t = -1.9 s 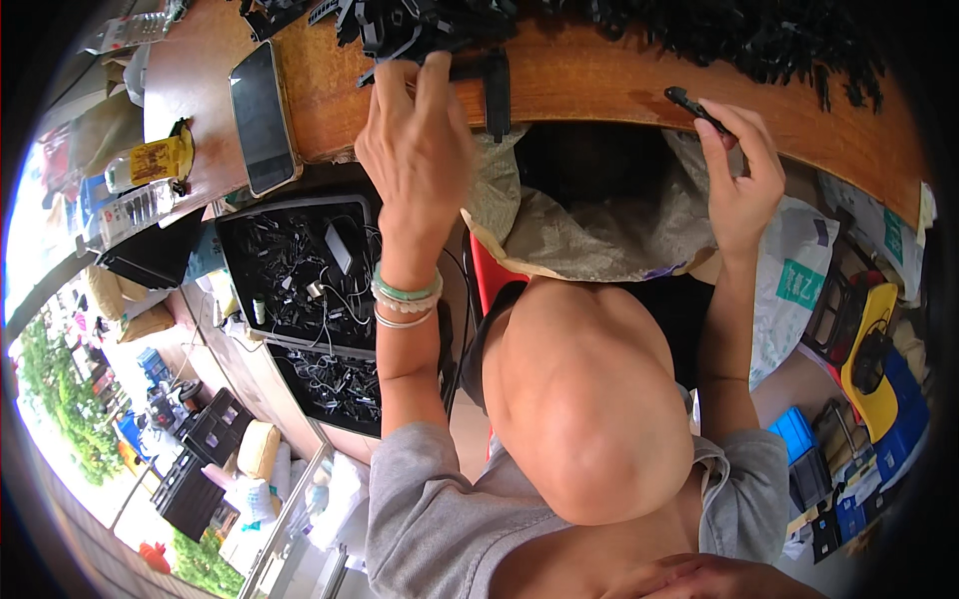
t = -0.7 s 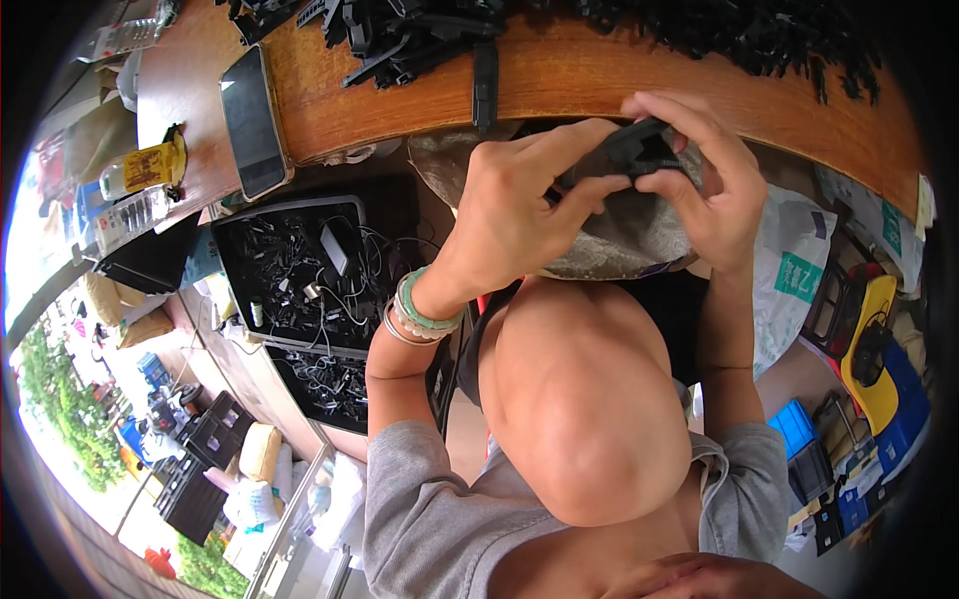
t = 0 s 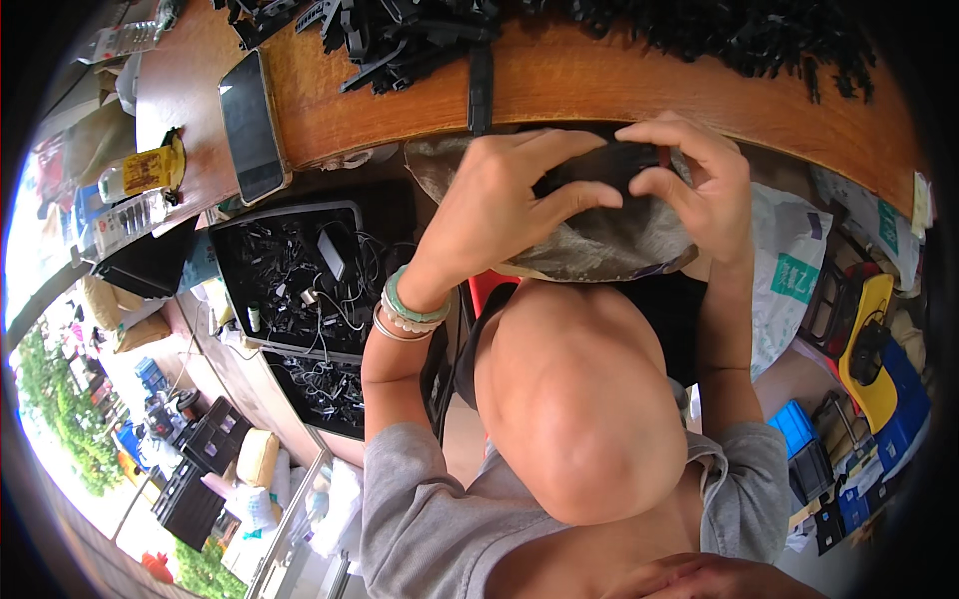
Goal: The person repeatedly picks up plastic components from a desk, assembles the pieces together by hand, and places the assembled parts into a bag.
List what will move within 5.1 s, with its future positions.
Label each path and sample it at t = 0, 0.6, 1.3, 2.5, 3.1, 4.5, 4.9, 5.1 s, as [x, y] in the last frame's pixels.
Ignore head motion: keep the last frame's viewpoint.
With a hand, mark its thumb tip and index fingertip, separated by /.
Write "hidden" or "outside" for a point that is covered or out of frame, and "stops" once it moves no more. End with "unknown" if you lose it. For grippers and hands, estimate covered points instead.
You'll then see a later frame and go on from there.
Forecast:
long black plastic shell: [479, 90] [492, 81] [517, 101] [605, 142] [602, 152] hidden hidden hidden
small black plastic insert: hidden [724, 15] [625, 83] [654, 156] [647, 151] hidden hidden hidden
small black plastic insert: hidden hidden hidden hidden hidden [705, 135] [664, 154] [642, 154]
left hand: [588, 178]/[595, 148] [496, 89]/[471, 96] [537, 103]/[523, 90] [605, 173]/[599, 125] [600, 176]/[604, 133] [593, 128]/[596, 90] [578, 109]/[609, 108] [592, 117]/[623, 127]
right hand: [632, 166]/[634, 129] [708, 6]/outside [658, 81]/[644, 65] [633, 136]/[647, 99] [623, 153]/[633, 121] [700, 136]/[703, 100] [693, 167]/[665, 148] [656, 169]/[627, 134]

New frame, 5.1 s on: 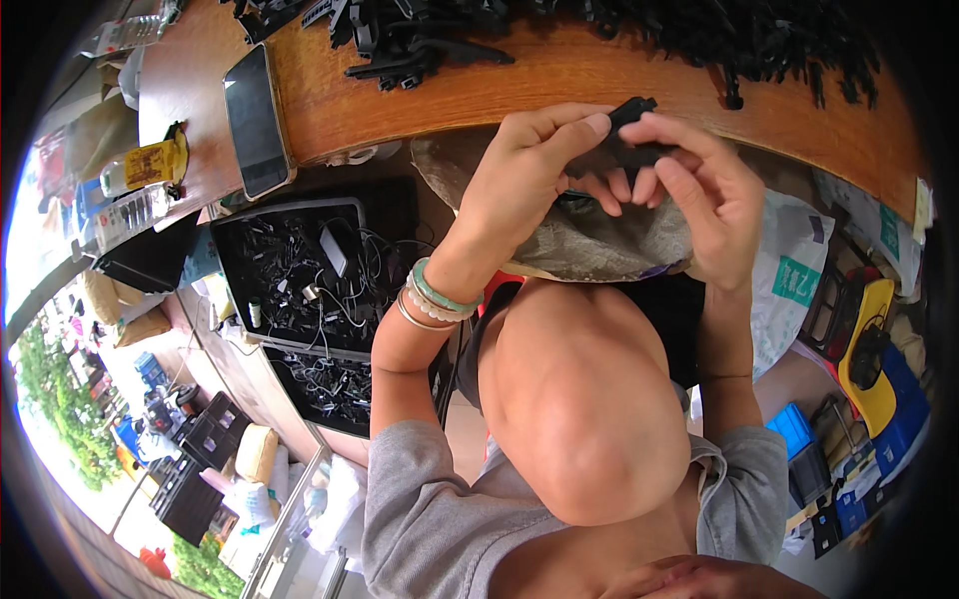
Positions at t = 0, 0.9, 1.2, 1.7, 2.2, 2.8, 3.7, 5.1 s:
long black plastic shell: [614, 126] [613, 119] [616, 136] [631, 153] [626, 157] hidden hidden hidden
small black plastic insert: [647, 154] [642, 154] [648, 156] [667, 173] [664, 160] hidden hidden hidden
long black plastic shell: [465, 51] [465, 51] [465, 51] [465, 51] [465, 51] [484, 43] [614, 147] hidden
small black plastic insert: [731, 84] [731, 84] [731, 84] [731, 84] [731, 84] [739, 81] [662, 170] hidden
long black plastic shell: [387, 67] [387, 67] [387, 67] [387, 67] [387, 67] [387, 67] [387, 67] [443, 74]
left hand: [597, 117]/[627, 127] [602, 117]/[606, 119] [629, 173]/[619, 119] [626, 178]/[636, 125] [620, 193]/[633, 139] [461, 77]/[477, 43] [599, 173]/[607, 127] [441, 100]/[458, 77]
right hand: [660, 169]/[632, 134] [653, 163]/[654, 151] [659, 146]/[666, 137] [660, 155]/[673, 108] [652, 159]/[658, 132] [722, 81]/[741, 64] [642, 168]/[649, 128] [723, 71]/[734, 57]

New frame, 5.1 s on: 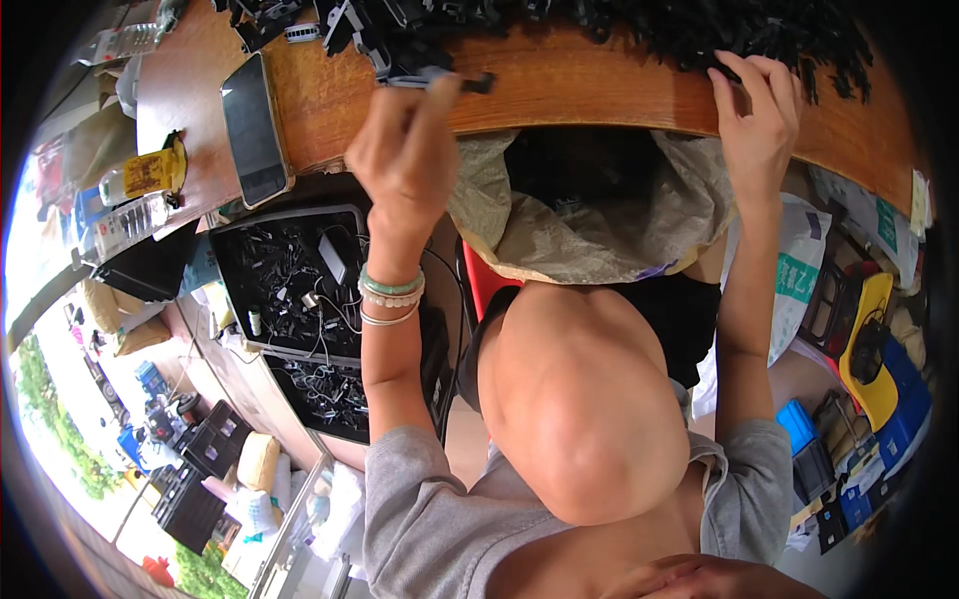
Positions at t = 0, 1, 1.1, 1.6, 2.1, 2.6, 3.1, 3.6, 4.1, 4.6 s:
long black plastic shell: [437, 81] [579, 99] [593, 103] [633, 143] [622, 172] [615, 178] hidden hidden hidden hidden
small black plastic insert: [722, 66] [722, 124] [727, 132] [659, 162] [658, 188] [658, 174] hidden hidden hidden hidden
long black plastic shell: hidden hidden hidden hidden hidden hidden [351, 33] [411, 80] [626, 136] [616, 172]
small black plastic insert: hidden hidden hidden hidden hidden hidden [740, 103] [746, 118] [657, 163] [660, 184]
left hand: [436, 107]/[452, 84] [563, 109]/[552, 107] [576, 108]/[575, 105] [621, 160]/[625, 143] [624, 207]/[626, 151] [620, 199]/[624, 155] [366, 51]/[347, 56] [398, 74]/[378, 67] [604, 139]/[612, 118] [619, 197]/[628, 151]
right hand: [715, 71]/[725, 57] [714, 123]/[725, 104] [725, 130]/[735, 103] [665, 172]/[668, 150] [634, 193]/[646, 132] [634, 181]/[646, 148] [733, 111]/[736, 97] [739, 116]/[746, 109] [652, 175]/[648, 152] [630, 190]/[648, 139]

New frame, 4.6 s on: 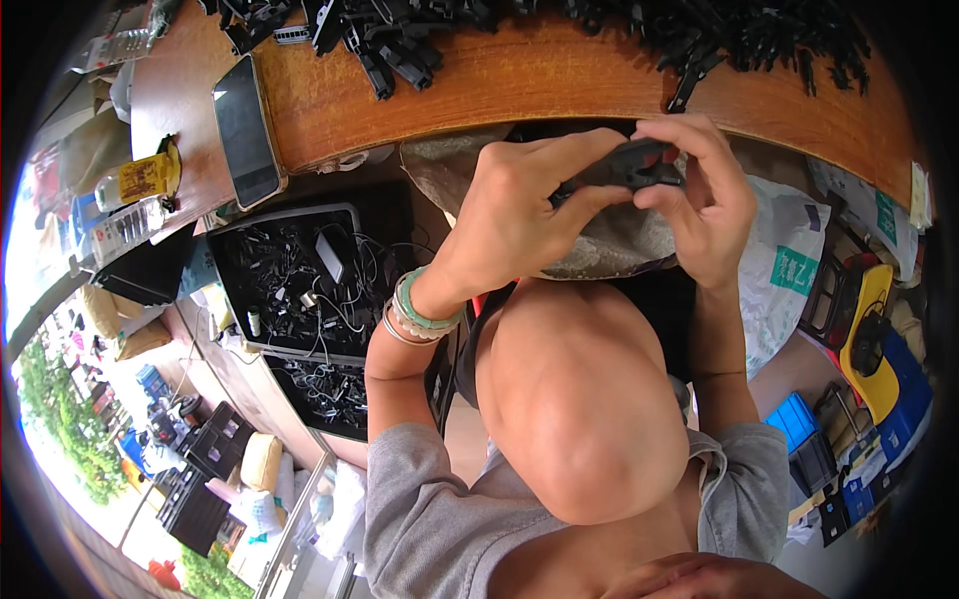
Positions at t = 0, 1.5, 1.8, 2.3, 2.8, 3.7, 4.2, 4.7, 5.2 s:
long black plastic shell: hidden [611, 143] [597, 115] [618, 138] [621, 152] [615, 171] hidden hidden hidden
small black plastic insert: [686, 84] [649, 147] [619, 172] [639, 161] [648, 163] [664, 171] hidden hidden hidden
long black plastic shell: hidden hidden hidden hidden hidden hidden outside [523, 38] [591, 121]
small black plastic insert: hidden hidden hidden hidden hidden hidden [712, 30] [665, 80] [631, 136]
left hand: [615, 191]/[623, 143] [579, 130]/[591, 122] [583, 134]/[581, 106] [586, 131]/[597, 113] [618, 177]/[624, 128] [609, 189]/[617, 146] outside [531, 58]/[513, 56] [600, 149]/[600, 105]
right hand: [626, 183]/[643, 131] [631, 173]/[627, 128] [608, 181]/[603, 156] [639, 163]/[640, 145] [633, 176]/[645, 156] [630, 178]/[646, 144] [695, 22]/[702, 13] [690, 83]/[693, 61] [624, 143]/[626, 119]

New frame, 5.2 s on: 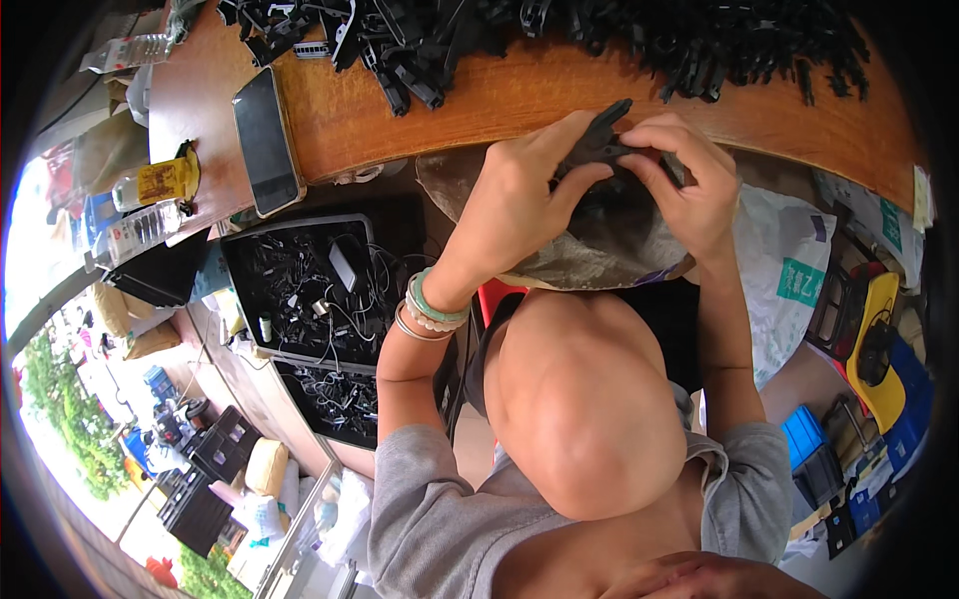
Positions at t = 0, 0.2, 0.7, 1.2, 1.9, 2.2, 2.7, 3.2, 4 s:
long black plastic shell: [593, 138] [598, 145] [605, 165] hidden hidden hidden hidden hidden hidden
small black plastic insert: [632, 151] [642, 159] [649, 161] hidden hidden hidden hidden hidden hidden
long black plastic shell: hidden hidden hidden [533, 3] [627, 123] [625, 144] [618, 165] hidden hidden
small black plastic insert: hidden hidden hidden [674, 79] [656, 148] [654, 161] [658, 164] hidden hidden
small black plastic insert: hidden hidden hidden hidden hidden hidden hidden [734, 81] [631, 123]
left hand: [602, 165]/[602, 123] [591, 174]/[590, 127] [607, 186]/[613, 143] [542, 17]/[530, 6] [601, 134]/[605, 121] [621, 171]/[624, 134] [609, 181]/[619, 144] [528, 71]/[507, 55] [462, 30]/[440, 23]
right hand: [625, 158]/[627, 135] [623, 163]/[630, 133] [625, 171]/[632, 139] [685, 97]/[668, 70] [652, 153]/[644, 134] [645, 167]/[648, 142] [637, 171]/[646, 137] [728, 88]/[726, 70] [632, 129]/[636, 116]

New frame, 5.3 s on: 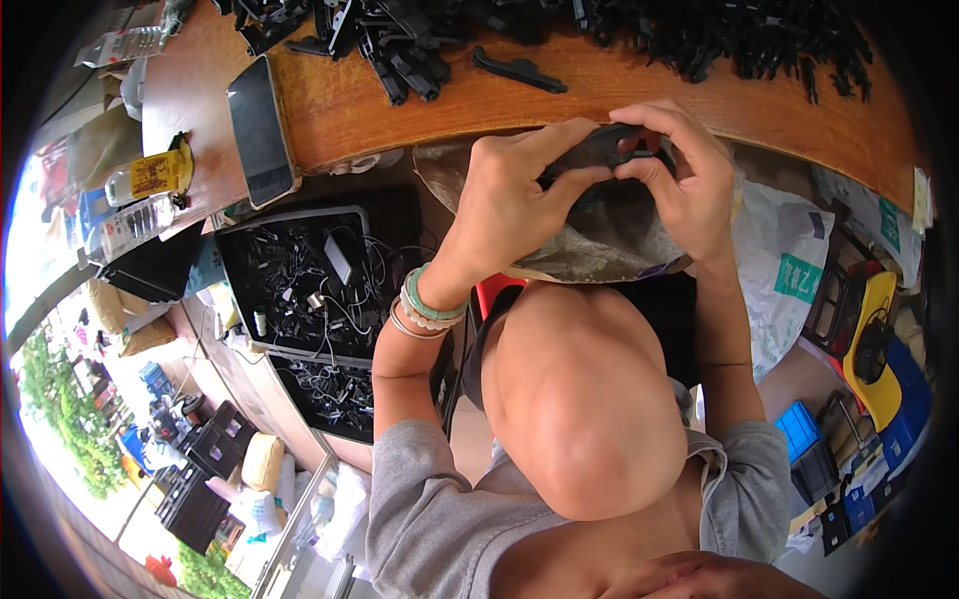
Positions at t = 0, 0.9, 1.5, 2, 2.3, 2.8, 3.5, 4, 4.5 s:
long black plastic shell: [518, 70] [531, 78] [581, 102] [628, 143] [623, 157] [625, 173] hidden hidden hidden
small black plastic insert: hidden [719, 65] [663, 123] [649, 163] [663, 171] [664, 172] hidden hidden hidden
left hand: [593, 169]/[591, 128] [509, 80]/[516, 61] [572, 113]/[574, 83] [606, 142]/[623, 133] [619, 191]/[618, 136] [617, 195]/[624, 156] [592, 211]/[593, 156] [634, 221]/[648, 179] [585, 224]/[596, 191]
right hand: [615, 158]/[617, 115] [718, 69]/[714, 54] [682, 135]/[677, 114] [650, 168]/[650, 151] [645, 178]/[654, 148] [639, 180]/[651, 147] [684, 133]/[707, 101] [791, 203]/[792, 200] [723, 258]/[719, 259]

